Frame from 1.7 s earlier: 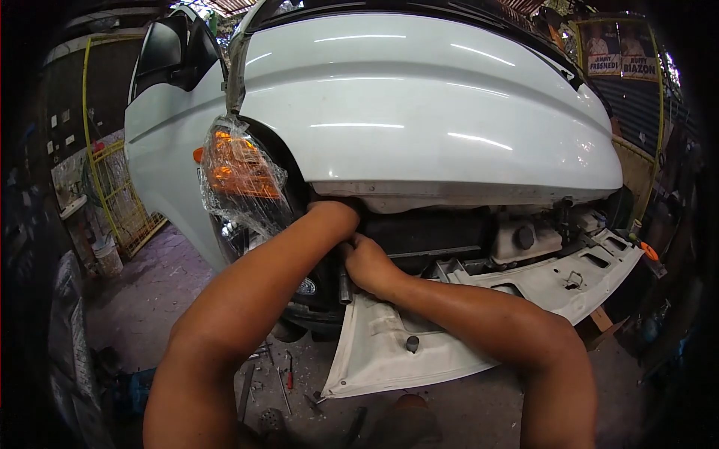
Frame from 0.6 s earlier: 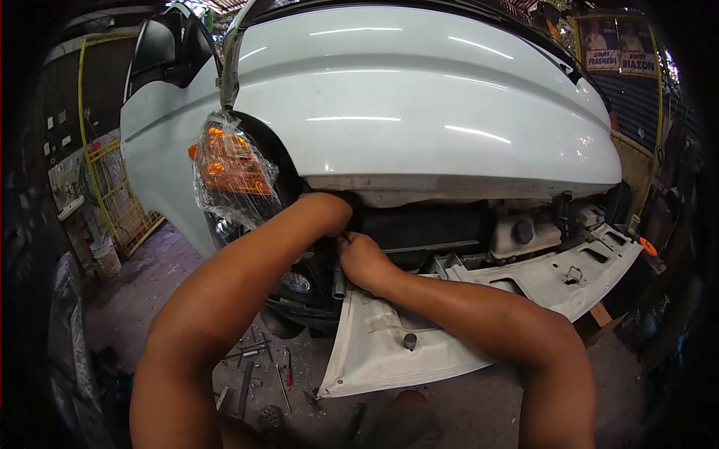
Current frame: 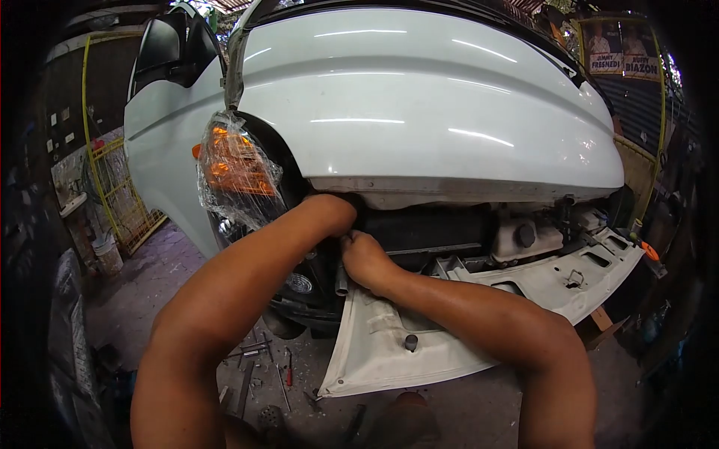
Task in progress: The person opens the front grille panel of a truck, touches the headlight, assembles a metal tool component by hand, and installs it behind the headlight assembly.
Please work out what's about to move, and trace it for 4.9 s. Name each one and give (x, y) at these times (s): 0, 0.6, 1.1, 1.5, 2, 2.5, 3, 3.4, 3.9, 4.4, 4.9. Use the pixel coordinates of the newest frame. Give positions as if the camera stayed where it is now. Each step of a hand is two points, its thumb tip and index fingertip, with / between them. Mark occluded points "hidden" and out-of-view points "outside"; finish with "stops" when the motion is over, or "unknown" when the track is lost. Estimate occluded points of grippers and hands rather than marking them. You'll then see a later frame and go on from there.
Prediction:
left hand: (334, 227)/(333, 226) (319, 244)/(337, 232) (294, 253)/(318, 240) (337, 233)/(336, 231) (336, 238)/(326, 233) (332, 236)/(328, 232) (328, 231)/(331, 229) (333, 230)/(334, 227) stops
right hand: (342, 233)/(340, 234) (338, 237)/(335, 245) (341, 237)/(336, 248) (338, 239)/(333, 245) (338, 241)/(333, 247) (337, 240)/(335, 250) (337, 238)/(335, 248) (340, 238)/(336, 246) (336, 240)/(329, 249) stops

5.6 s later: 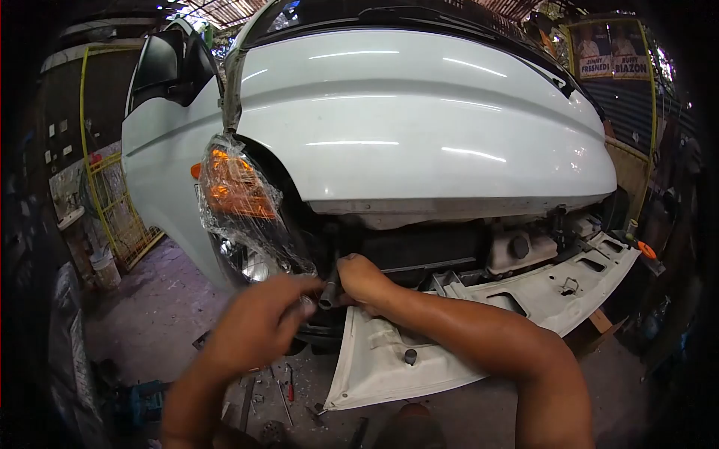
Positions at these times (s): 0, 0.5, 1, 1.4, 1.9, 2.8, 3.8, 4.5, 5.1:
left hand: (313, 312)/(318, 279) (336, 317)/(320, 287) (326, 310)/(316, 286) (326, 309)/(317, 285) (323, 310)/(317, 290) (319, 317)/(308, 299) (316, 319)/(306, 299) (313, 296)/(310, 270) (342, 253)/(341, 246)
right hand: (335, 262)/(326, 271) (334, 261)/(332, 268) (334, 257)/(333, 265) (334, 259)/(335, 266) (337, 260)/(341, 267) (328, 256)/(335, 266) (334, 260)/(337, 265) (334, 257)/(337, 264) (330, 257)/(327, 273)

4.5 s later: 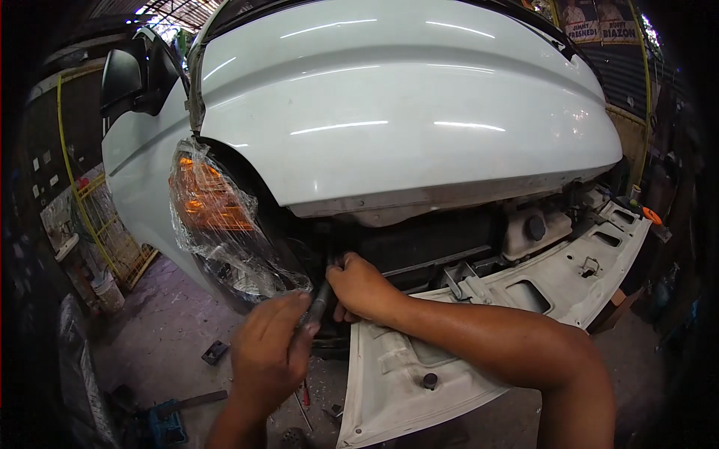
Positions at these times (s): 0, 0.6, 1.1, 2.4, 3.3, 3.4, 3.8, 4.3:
left hand: (306, 324)/(298, 296) (338, 261)/(335, 252) (332, 266)/(330, 254) (342, 261)/(337, 241) (329, 261)/(329, 251) (329, 260)/(328, 251) (336, 262)/(331, 248) (330, 266)/(328, 257)
right hand: (329, 266)/(334, 271) (323, 268)/(323, 285) (324, 266)/(324, 273) stops

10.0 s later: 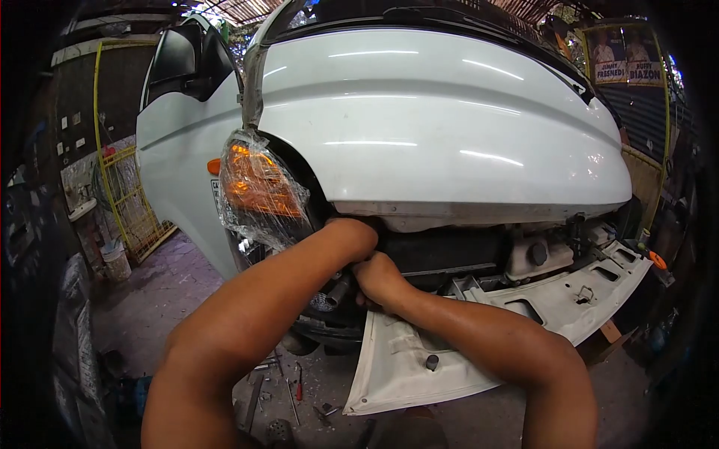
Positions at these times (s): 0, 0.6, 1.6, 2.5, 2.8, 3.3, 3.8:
left hand: (359, 259)/(358, 252) (361, 259)/(359, 252) (363, 251)/(361, 244) (366, 253)/(362, 241) (363, 253)/(358, 246) (364, 249)/(363, 238) (359, 254)/(357, 242)

